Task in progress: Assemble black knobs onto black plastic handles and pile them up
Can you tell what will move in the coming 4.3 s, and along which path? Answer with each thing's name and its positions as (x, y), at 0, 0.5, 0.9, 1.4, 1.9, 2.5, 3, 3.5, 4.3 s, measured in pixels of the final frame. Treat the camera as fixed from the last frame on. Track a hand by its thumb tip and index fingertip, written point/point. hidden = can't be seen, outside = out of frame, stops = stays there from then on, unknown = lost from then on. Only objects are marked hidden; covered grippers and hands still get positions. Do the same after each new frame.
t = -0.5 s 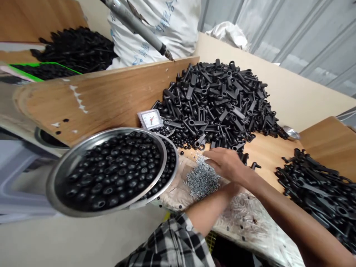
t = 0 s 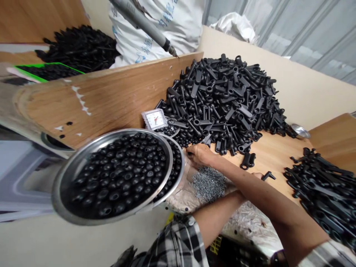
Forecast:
black plastic handle: (268, 176) (260, 172) (254, 169) (260, 173) (257, 175) (266, 176) hidden hidden hidden
small black knob: (189, 153) (234, 166) (276, 178) (274, 176) (271, 178) (283, 177) hidden hidden hidden
right hand: (192, 156)/(188, 156) (268, 170)/(264, 164) (281, 180)/(274, 175) (278, 178)/(270, 176) (274, 178)/(269, 180) (287, 180)/(282, 182) outside (277, 164)/(272, 160) (252, 171)/(249, 172)

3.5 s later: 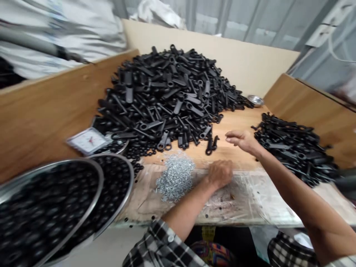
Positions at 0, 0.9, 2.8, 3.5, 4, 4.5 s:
black plastic handle: (215, 143) (219, 141) (213, 156) (218, 155) (221, 156) (222, 158)
left hand: (230, 169)/(229, 168) (216, 156)/(218, 157) (218, 152)/(216, 152) (226, 160)/(226, 159) (225, 161)/(222, 157) (228, 162)/(224, 161)
right hand: (226, 140)/(223, 138) (213, 153)/(212, 155) (192, 143)/(190, 140) (234, 153)/(228, 151) unknown

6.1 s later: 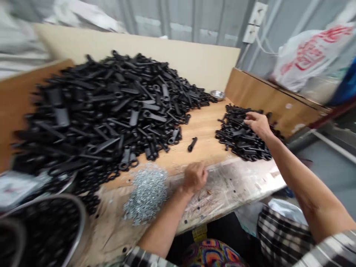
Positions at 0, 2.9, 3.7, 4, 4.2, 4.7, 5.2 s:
black plastic handle: (192, 144) (177, 150) (177, 154) (177, 156) stops
handful of black knobs: hidden (175, 146) (193, 162) stops
left hand: (203, 170)/(204, 167) (177, 152)/(179, 151) unknown

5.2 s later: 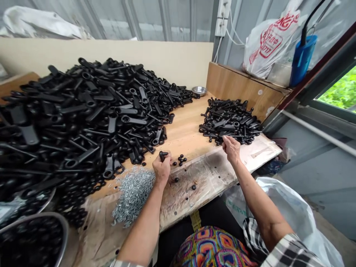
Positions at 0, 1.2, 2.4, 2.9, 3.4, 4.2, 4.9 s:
left hand: (171, 154)/(170, 156) (173, 157)/(172, 155) (169, 154)/(168, 152) (170, 154)/(171, 153) (168, 158)/(166, 152) (160, 154)/(158, 151) (152, 154)/(151, 149)
right hand: (222, 136)/(218, 137) (163, 175)/(158, 151) (173, 149)/(171, 147) (171, 148)/(169, 151) (171, 148)/(172, 152) (199, 133)/(199, 128) (199, 145)/(199, 142)

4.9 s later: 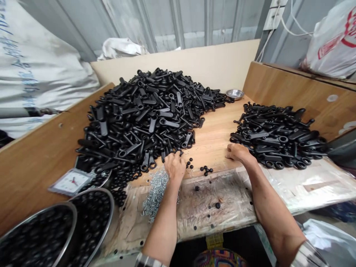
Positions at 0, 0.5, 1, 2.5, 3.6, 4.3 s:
black plastic handle: hidden hidden (163, 156) hidden (191, 163) (193, 163)
left hand: (180, 158)/(180, 152) (183, 158)/(181, 158) (167, 153)/(162, 151) unknown
right hand: (228, 157)/(229, 153) (227, 160)/(225, 159) (210, 154)/(211, 156) (199, 163)/(195, 160) stops

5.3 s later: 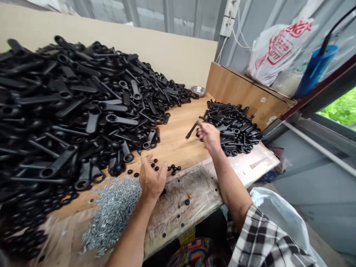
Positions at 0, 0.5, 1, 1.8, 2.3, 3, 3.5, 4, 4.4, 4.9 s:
black plastic handle: (126, 151) (126, 151) (126, 151) (146, 158) (184, 186) (161, 157) (163, 163) (165, 162) (170, 161) (178, 141)
small black knob: hidden hidden hidden hidden hidden (175, 142) (169, 156) (169, 156) (172, 157) (186, 138)
left hand: (166, 163)/(152, 154) (173, 170)/(170, 165) (182, 177)/(182, 177) (140, 159)/(146, 159) (168, 193)/(171, 180) (158, 158)/(162, 160) (165, 162)/(167, 162) (164, 163)/(163, 157) (166, 165)/(166, 160) (167, 160)/(155, 148)
right hand: (203, 126)/(202, 125) (204, 127)/(204, 122) (134, 165)/(129, 165) (153, 167)/(150, 165) unknown

